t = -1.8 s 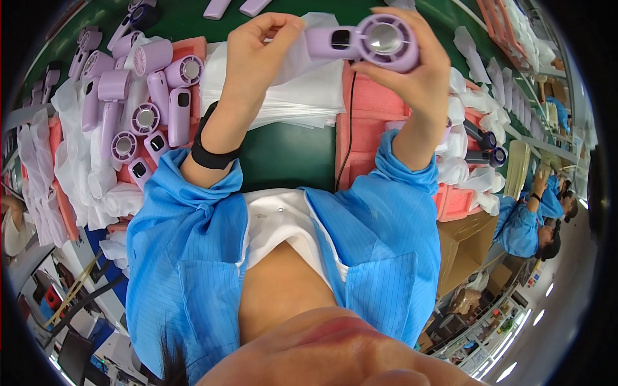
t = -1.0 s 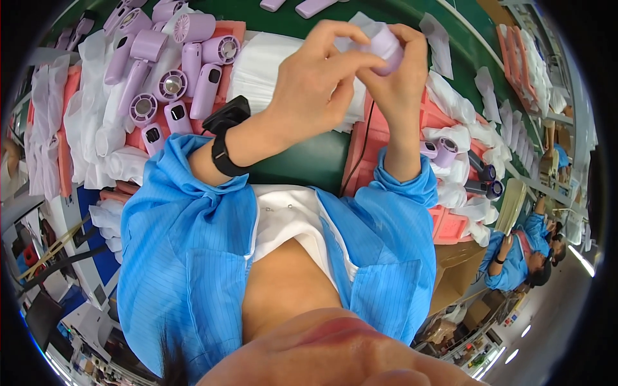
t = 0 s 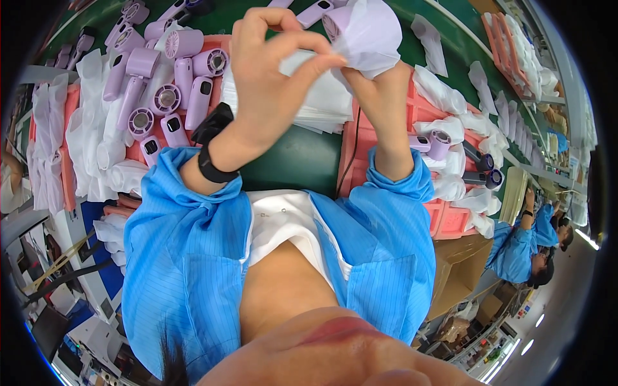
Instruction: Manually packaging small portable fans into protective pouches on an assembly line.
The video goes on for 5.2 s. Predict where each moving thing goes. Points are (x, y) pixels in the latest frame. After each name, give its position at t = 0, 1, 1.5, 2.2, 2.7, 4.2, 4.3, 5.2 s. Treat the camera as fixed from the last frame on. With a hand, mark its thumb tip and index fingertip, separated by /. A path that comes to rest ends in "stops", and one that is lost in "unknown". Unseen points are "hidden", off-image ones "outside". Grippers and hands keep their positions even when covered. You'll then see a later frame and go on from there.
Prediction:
white translucent pouch: (371, 39) (430, 45) stops
lilac handheld fan: (315, 13) (315, 13) hidden hidden (351, 27) (330, 37) (344, 36) (310, 34)
white translucent pouch: hidden hidden hidden hidden (286, 87) (309, 23) (332, 27) (323, 26)
left hand: (328, 57)/(317, 40) (342, 114)/(344, 107) (319, 63)/(317, 55) (309, 68)/(308, 54) (338, 98)/(331, 92) (319, 50)/(322, 42) (335, 65)/(339, 56) (315, 50)/(296, 13)
right hand: (331, 71)/(342, 47) (212, 136)/(211, 119) (283, 52)/(277, 21) (308, 121)/(300, 100) (375, 23)/(377, 16) (323, 51)/(332, 2) (329, 56)/(338, 3) (337, 54)/(348, 33)

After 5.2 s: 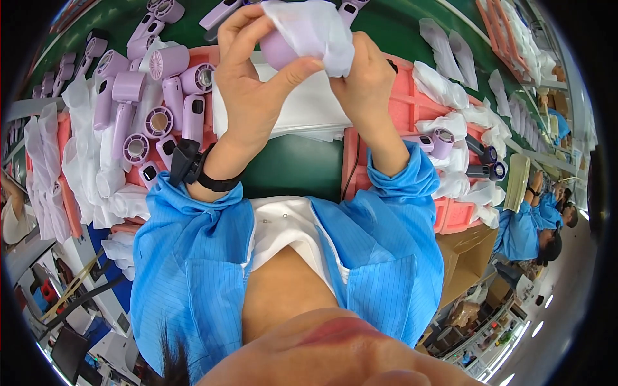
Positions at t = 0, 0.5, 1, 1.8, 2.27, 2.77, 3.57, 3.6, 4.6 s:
lilac handheld fan: (301, 41) (336, 39) hidden hidden hidden hidden hidden hidden hidden
white translucent pouch: (315, 35) (333, 38) (457, 53) stops
lilac handheld fan: (351, 10) (351, 10) (357, 15) (346, 59) (324, 38) (310, 58) (301, 46) (302, 46) hidden
white translucent pouch: hidden hidden (276, 92) (309, 61) (299, 29) (319, 39) (310, 40) (308, 41) (420, 25)
dark navy handheld fan: (217, 26) (217, 26) (217, 26) (217, 26) (217, 26) (217, 26) (217, 26) (217, 26) (316, 22)
left hand: (308, 62)/(283, 21) (287, 41)/(278, 31) (334, 98)/(325, 90) (299, 41)/(302, 47) (326, 82)/(338, 63) (319, 104)/(321, 48) (279, 36)/(269, 39) (283, 38)/(271, 40) (335, 101)/(329, 91)
right hand: (332, 56)/(342, 34) (352, 61)/(356, 46) (377, 6)/outside (346, 77)/(359, 30) (313, 54)/outside (310, 77)/(321, 28) (307, 81)/(314, 63) (308, 82)/(316, 63) (325, 24)/outside

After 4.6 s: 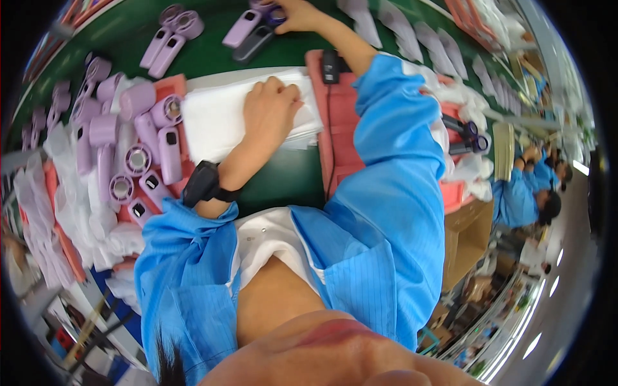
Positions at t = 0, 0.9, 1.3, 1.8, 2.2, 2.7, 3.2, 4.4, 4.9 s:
dark navy handheld fan: (260, 36) (455, 107) stops
lilac handheld fan: (245, 25) (245, 25) (254, 32) (294, 86) (261, 80) (222, 93) (226, 95) hidden hidden
white translucent pouch: (246, 111) (246, 111) (249, 113) (256, 100) (228, 51) (200, 67) (238, 78) (356, 33) (345, 22)
left hand: (298, 107)/(290, 99) (292, 107)/(286, 102) (291, 100)/(286, 97) (268, 73)/(268, 73) (233, 61)/(235, 55) (272, 95)/(268, 80) (271, 89)/(265, 43) (301, 106)/(292, 96) (287, 100)/(277, 97)
right hand: (275, 33)/(260, 2) (376, 21)/outside (283, 14)/outside (333, 74)/(331, 34) (291, 81)/(315, 31) (253, 88)/(252, 43) (257, 100)/(273, 40) (351, 23)/(360, 13) (404, 127)/(412, 119)

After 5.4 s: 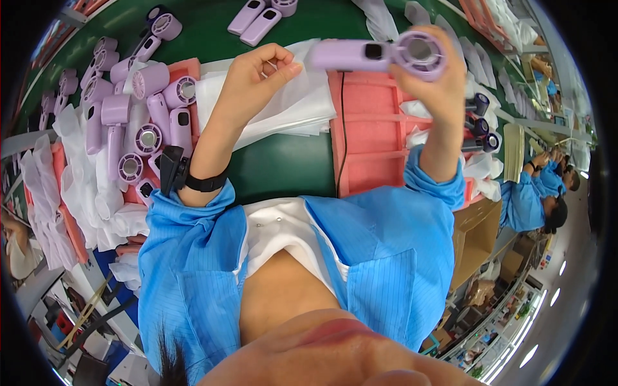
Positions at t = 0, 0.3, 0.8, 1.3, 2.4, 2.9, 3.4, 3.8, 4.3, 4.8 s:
lilac handheld fan: (379, 55) (302, 52) (326, 34) (291, 36) hidden hidden hidden hidden hidden hidden
white translucent pouch: (282, 85) (268, 43) (304, 29) (298, 27) (421, 24) stops
lilac handheld fan: (266, 22) (266, 22) (266, 22) (266, 22) (307, 20) (357, 32) (288, 57) (330, 34) (305, 43) (278, 39)
white translucent pouch: hidden hidden hidden hidden (260, 97) (276, 84) (267, 52) (313, 29) (311, 31) (289, 38)
left hand: (296, 68)/(291, 68) (267, 45)/(270, 46) (313, 82)/(317, 50) (279, 58)/(241, 20) (314, 91)/(308, 84) (287, 63)/(284, 65) (262, 48)/(261, 38) (303, 81)/(300, 36) (293, 83)/(267, 27) (259, 61)/(243, 54)
right hand: (395, 69)/(408, 38) (302, 69)/(299, 21) (306, 52)/(322, 4) (290, 75)/(290, 39) (316, 15)/outside (383, 30)/outside (293, 73)/(277, 30) (306, 56)/(325, 9) (300, 87)/(297, 52) (287, 84)/(293, 54)

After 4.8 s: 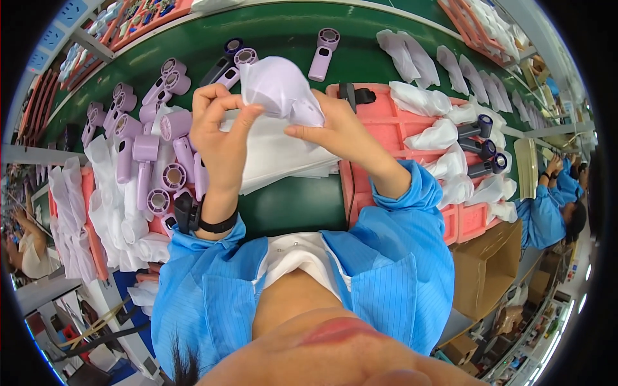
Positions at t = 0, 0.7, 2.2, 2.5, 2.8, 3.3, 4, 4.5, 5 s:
white translucent pouch: (284, 91) (368, 53) stops
lilac handheld fan: (323, 55) (332, 54) (284, 92) (283, 94) (292, 77) (255, 104) (318, 44) hidden hidden
white translucent pouch: hidden (273, 143) (226, 80) (248, 83) (263, 80) (239, 96) (305, 45) (344, 44) (344, 44)
lilac handheld fan: (235, 70) (235, 70) (235, 70) (235, 70) (235, 70) (235, 70) (235, 70) (287, 72) (322, 75)
white translucent pouch: hidden hidden hidden hidden hidden hidden hidden (270, 143) (283, 126)
left hand: (265, 111)/(251, 106) (326, 135)/(316, 129) (252, 87)/(256, 82) (286, 110)/(284, 103) (305, 123)/(307, 102) (286, 128)/(261, 77) (273, 97)/(265, 93) (322, 132)/(313, 127) (294, 99)/(295, 102)
right hand: (293, 130)/(297, 102) (340, 41)/(334, 24) (302, 99)/(283, 65) (286, 109)/(265, 68) (291, 91)/(288, 49) (296, 124)/(283, 91) (338, 75)/(339, 69) (309, 68)/(300, 48) (368, 75)/(369, 36)

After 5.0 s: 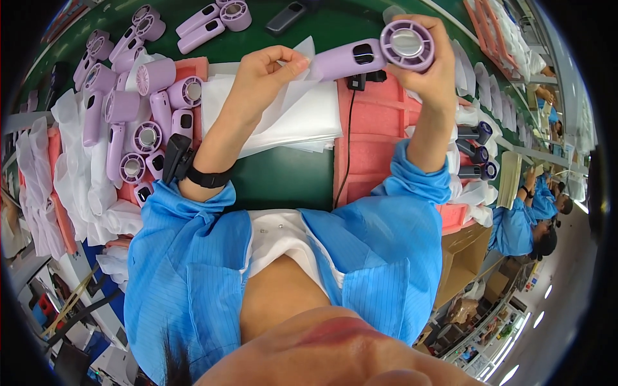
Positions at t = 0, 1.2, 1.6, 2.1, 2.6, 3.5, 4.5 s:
lilac handheld fan: (375, 54) (302, 66) (297, 66) (303, 75) (298, 51) hidden hidden
white translucent pouch: (284, 89) (299, 29) (280, 41) (313, 62) (317, 43) (424, 44) (424, 44)
dark navy handheld fan: (289, 16) (289, 16) (289, 16) (289, 16) (289, 16) (289, 16) (441, 90)
left hand: (305, 63)/(304, 65) (292, 44)/(297, 36) (324, 83)/(326, 71) (328, 93)/(327, 31) (308, 64)/(286, 27) (328, 109)/(320, 102) (323, 101)/(316, 98)
right hand: (396, 58)/(410, 20) (347, 69)/(378, 38) (309, 76)/(321, 39) (322, 93)/(349, 34) (329, 68)/(344, 46) (371, 11)/(384, 2) (454, 91)/(467, 68)

